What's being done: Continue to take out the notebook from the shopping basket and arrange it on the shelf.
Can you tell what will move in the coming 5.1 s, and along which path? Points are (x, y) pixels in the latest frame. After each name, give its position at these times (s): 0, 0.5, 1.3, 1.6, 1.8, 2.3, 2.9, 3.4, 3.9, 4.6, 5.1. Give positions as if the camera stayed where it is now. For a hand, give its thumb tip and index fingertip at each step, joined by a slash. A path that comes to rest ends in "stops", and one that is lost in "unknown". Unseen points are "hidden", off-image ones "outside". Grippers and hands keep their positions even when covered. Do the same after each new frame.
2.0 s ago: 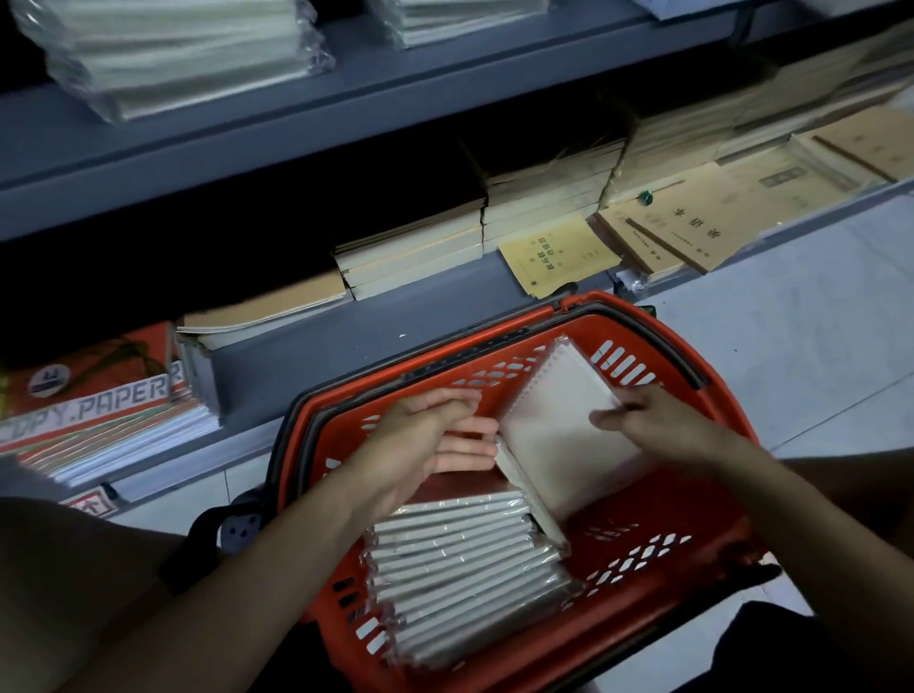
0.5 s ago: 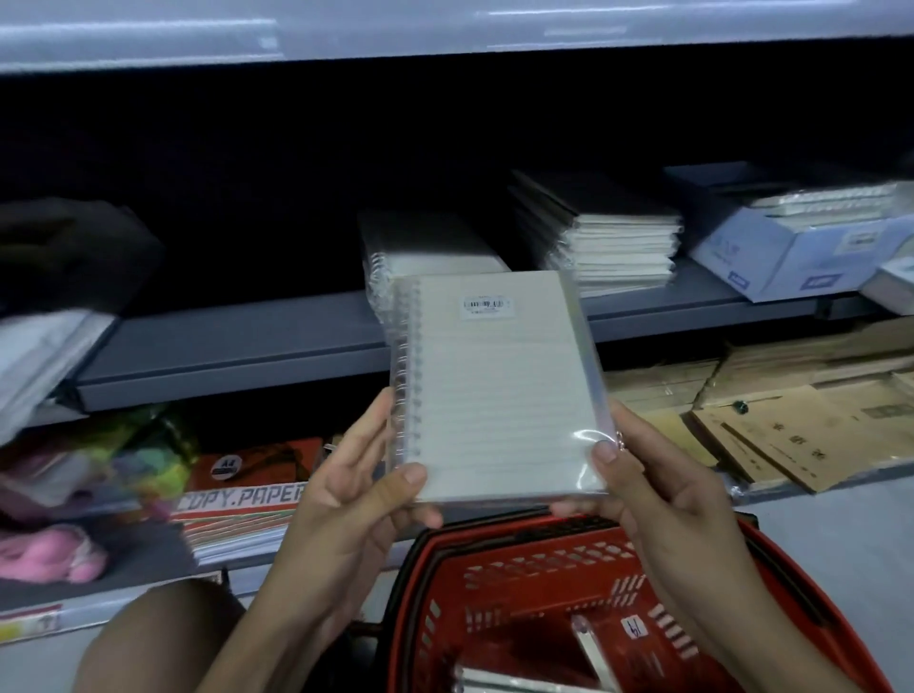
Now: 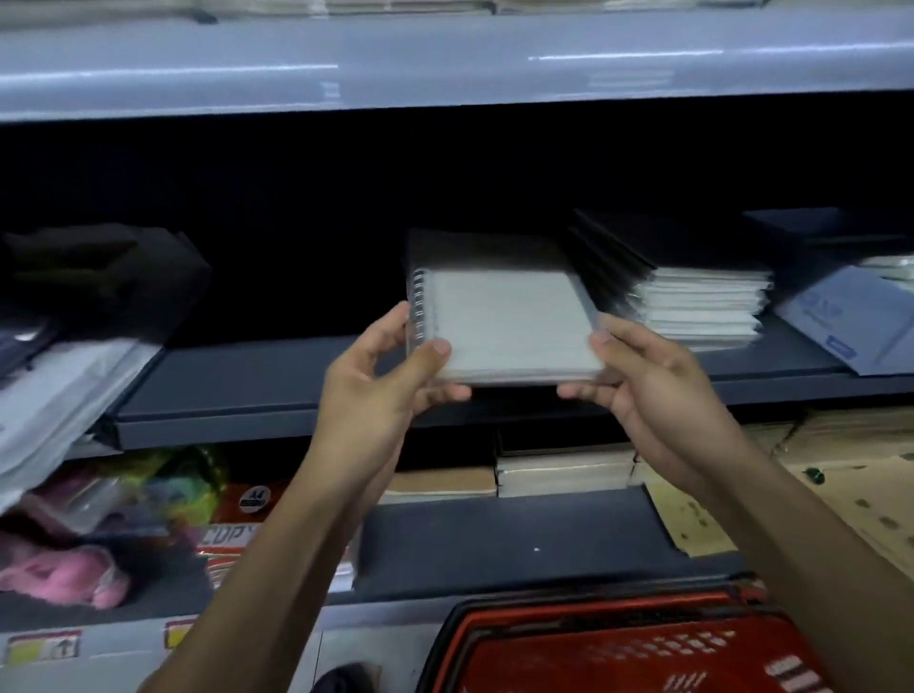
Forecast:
plastic-wrapped spiral notebook with label: (503, 307) (486, 304) (490, 276) (490, 276) (490, 276) (490, 276) (490, 276) (490, 276) (490, 276) (490, 276) hidden
plastic-wrapped spiral notebook with label: outside outside outside outside outside outside outside outside (731, 678) (598, 506) (512, 274)
left hand: (448, 343)/(432, 301) (441, 351)/(418, 322) (499, 392)/(468, 369) (619, 611)/(608, 580) (648, 678)/(638, 638) outside/(648, 691) outside (732, 658)/(735, 682) (598, 659)/(668, 620) (511, 645)/(458, 481) (446, 294)/(421, 258)
right hand: (593, 338)/(574, 325) (565, 357)/(580, 333) (635, 397)/(638, 383) (708, 661)/(707, 656) outside outside outside outside outside (781, 597)/(731, 526) (604, 293)/(590, 295)

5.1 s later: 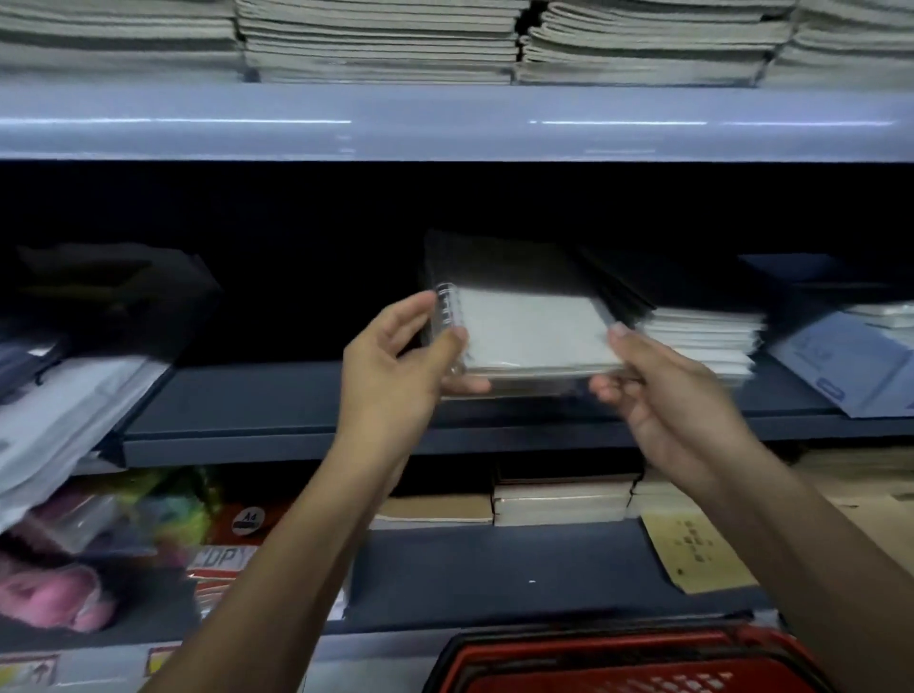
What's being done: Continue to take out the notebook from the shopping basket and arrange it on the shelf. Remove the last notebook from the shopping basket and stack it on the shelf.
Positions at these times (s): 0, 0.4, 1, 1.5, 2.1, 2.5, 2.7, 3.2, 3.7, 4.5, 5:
plastic-wrapped spiral notebook with label: (520, 307) (501, 308) (522, 288) stops
white spiral notebook: outside outside outside outside outside outside outside outside outside (349, 432) (347, 404)
left hand: (460, 326)/(436, 291) (468, 314)/(464, 306) (456, 365)/(407, 338) (490, 386)/(476, 345) (538, 574)/(524, 530) outside outside outside outside (244, 480)/(268, 441) (265, 483)/(256, 442)
right hand: (607, 329)/(594, 330) (584, 331)/(583, 333) (562, 352)/(584, 344) (587, 374)/(601, 359) (690, 571)/(687, 540) outside outside outside outside (426, 456)/(424, 423) (388, 469)/(404, 428)

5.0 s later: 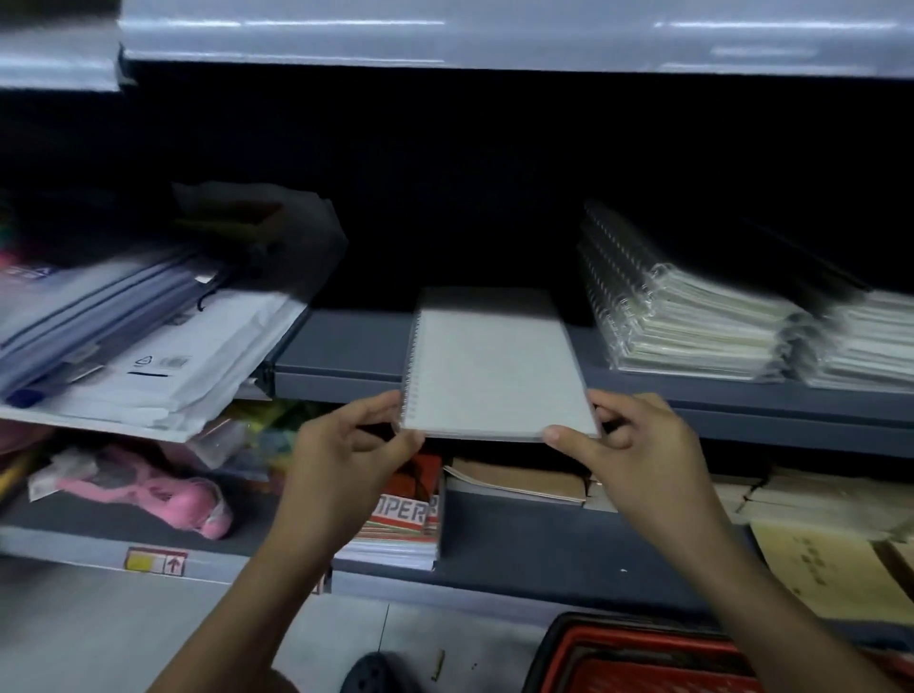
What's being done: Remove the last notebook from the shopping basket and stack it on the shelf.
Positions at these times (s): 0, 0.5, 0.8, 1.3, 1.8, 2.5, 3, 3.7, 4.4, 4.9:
white spiral notebook: (494, 361) (485, 318) (486, 313) (478, 308) (478, 308) (478, 308) (478, 308) (478, 308) (478, 308) hidden
white spiral notebook: outside outside outside outside outside outside outside (556, 480) (508, 387) (477, 327)
left hand: (418, 431)/(411, 389) (421, 340)/(413, 321) (426, 337)/(411, 317) (591, 524)/(583, 508) outside outside outside (438, 619)/(471, 504) (435, 460)/(413, 406) (424, 378)/(390, 340)
right hand: (543, 434)/(561, 394) (520, 361)/(558, 383) (525, 355)/(558, 356) (657, 543)/(661, 531) outside outside outside (734, 598)/(717, 530) (593, 452)/(611, 425) (533, 383)/(556, 368)

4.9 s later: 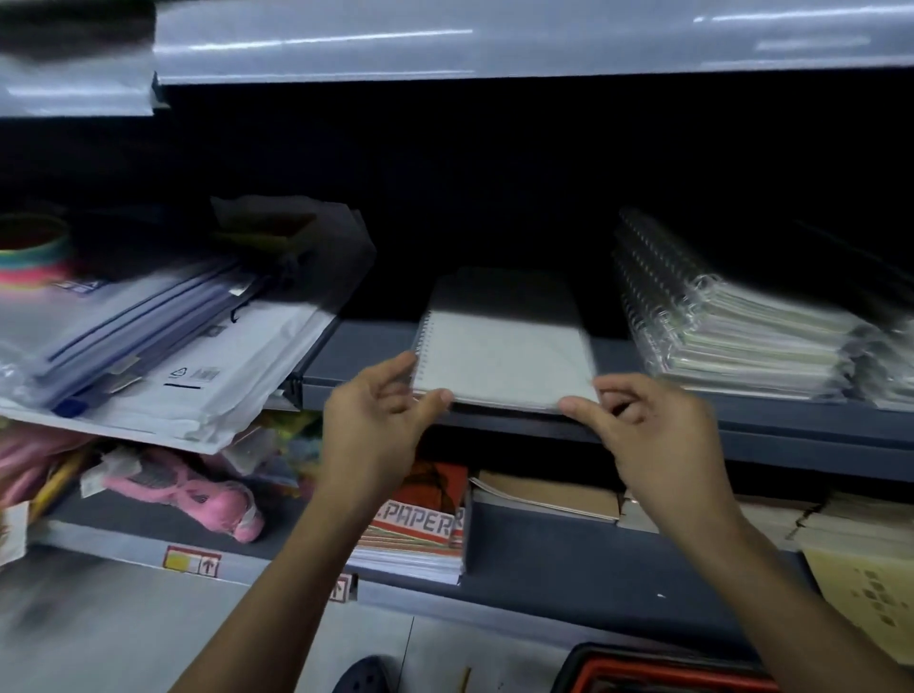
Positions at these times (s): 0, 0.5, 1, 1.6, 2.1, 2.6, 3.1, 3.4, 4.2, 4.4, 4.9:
white spiral notebook: (504, 340) (510, 317) (504, 320) (504, 320) (504, 320) (504, 320) (504, 320) (504, 320) hidden hidden hidden
white spiral notebook: outside outside outside outside outside outside (838, 682) (633, 554) (508, 353) (509, 331) (511, 308)
left hand: (448, 394)/(414, 354) (458, 360)/(420, 329) (635, 554)/(617, 526) outside outside outside outside/(657, 650) (492, 674)/(492, 548) (423, 430)/(403, 397) (432, 382)/(417, 365) (446, 354)/(415, 330)
right hand: (562, 402)/(588, 385) (571, 361)/(592, 358) (749, 603)/(750, 576) outside outside outside outside outside/(813, 626) (588, 439)/(608, 409) (588, 388)/(601, 388) (595, 358)/(603, 354)

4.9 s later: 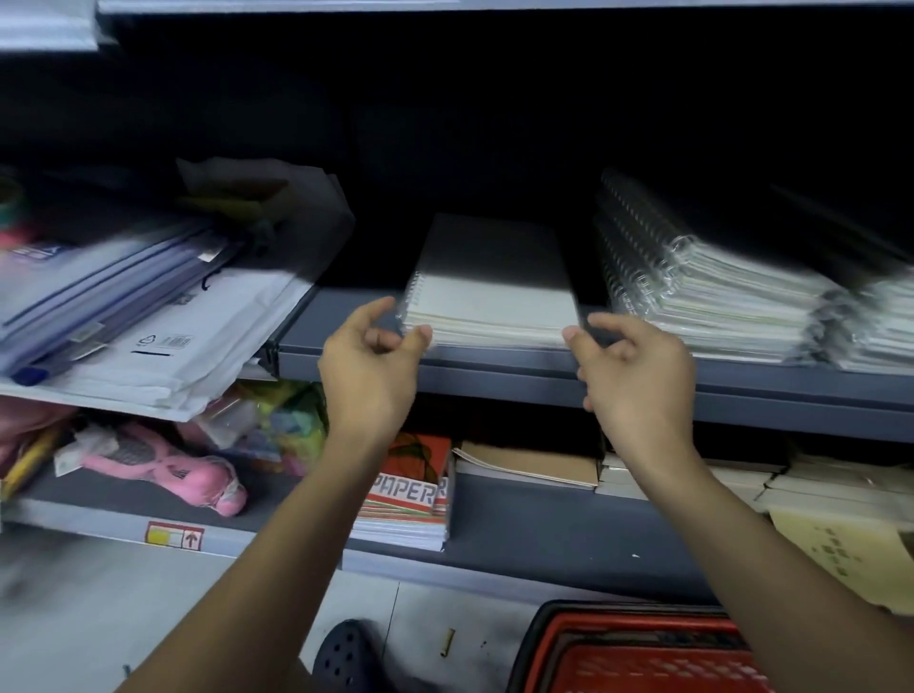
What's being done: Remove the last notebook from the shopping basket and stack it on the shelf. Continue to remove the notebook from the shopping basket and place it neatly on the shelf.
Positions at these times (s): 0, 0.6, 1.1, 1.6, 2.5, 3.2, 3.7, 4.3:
white spiral notebook: outside outside outside outside outside (500, 359) (505, 331) (488, 264)
left hand: (424, 319)/(393, 295) (618, 691)/(630, 674) outside outside outside (392, 412)/(417, 376) (425, 401)/(410, 364) (413, 300)/(381, 282)
right hand: (573, 321)/(581, 318) outside outside outside outside (604, 441)/(578, 361) (595, 411)/(606, 386) (576, 305)/(579, 301)

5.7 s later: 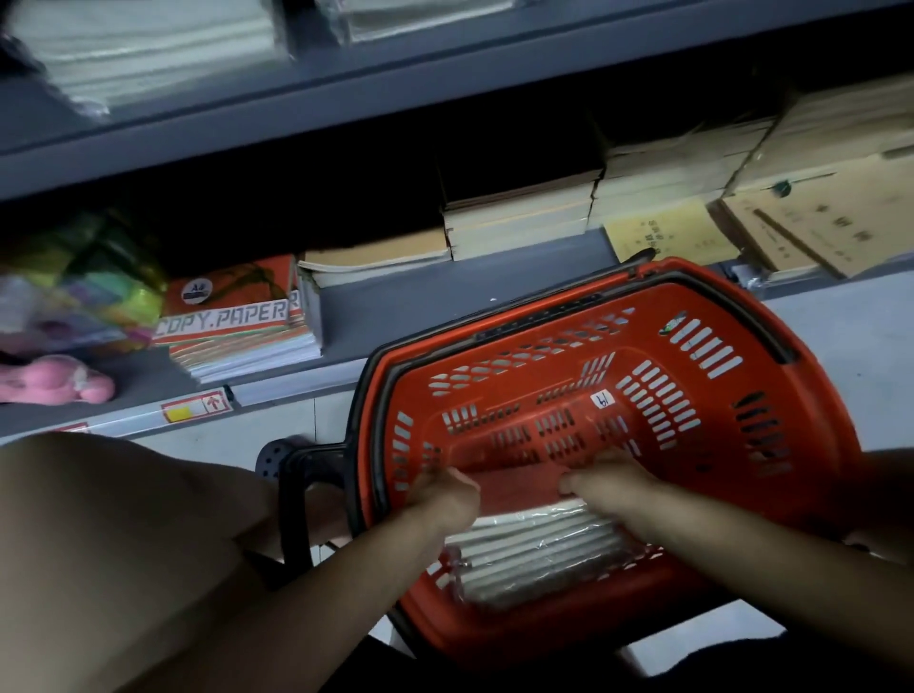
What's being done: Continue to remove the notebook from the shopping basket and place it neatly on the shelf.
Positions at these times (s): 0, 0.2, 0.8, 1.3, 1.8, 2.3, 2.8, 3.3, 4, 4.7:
white spiral notebook: (521, 503) (538, 487) (459, 281) (235, 229) (146, 50) (157, 50) outside outside stops
left hand: (469, 481)/(463, 481) (462, 485)/(477, 465) (278, 395)/(316, 285) (65, 401)/(59, 300) outside (42, 144)/(2, 113) (4, 12)/outside (84, 72)/(41, 44) (483, 453)/(494, 447) (465, 493)/(471, 486)
right hand: (556, 486)/(563, 493) (594, 476)/(587, 462) (626, 345)/(603, 253) (352, 312)/(335, 231) (226, 64)/(218, 51) (267, 98)/(278, 83) outside (283, 45)/(300, 46) (543, 451)/(578, 476) (576, 495)/(584, 495)

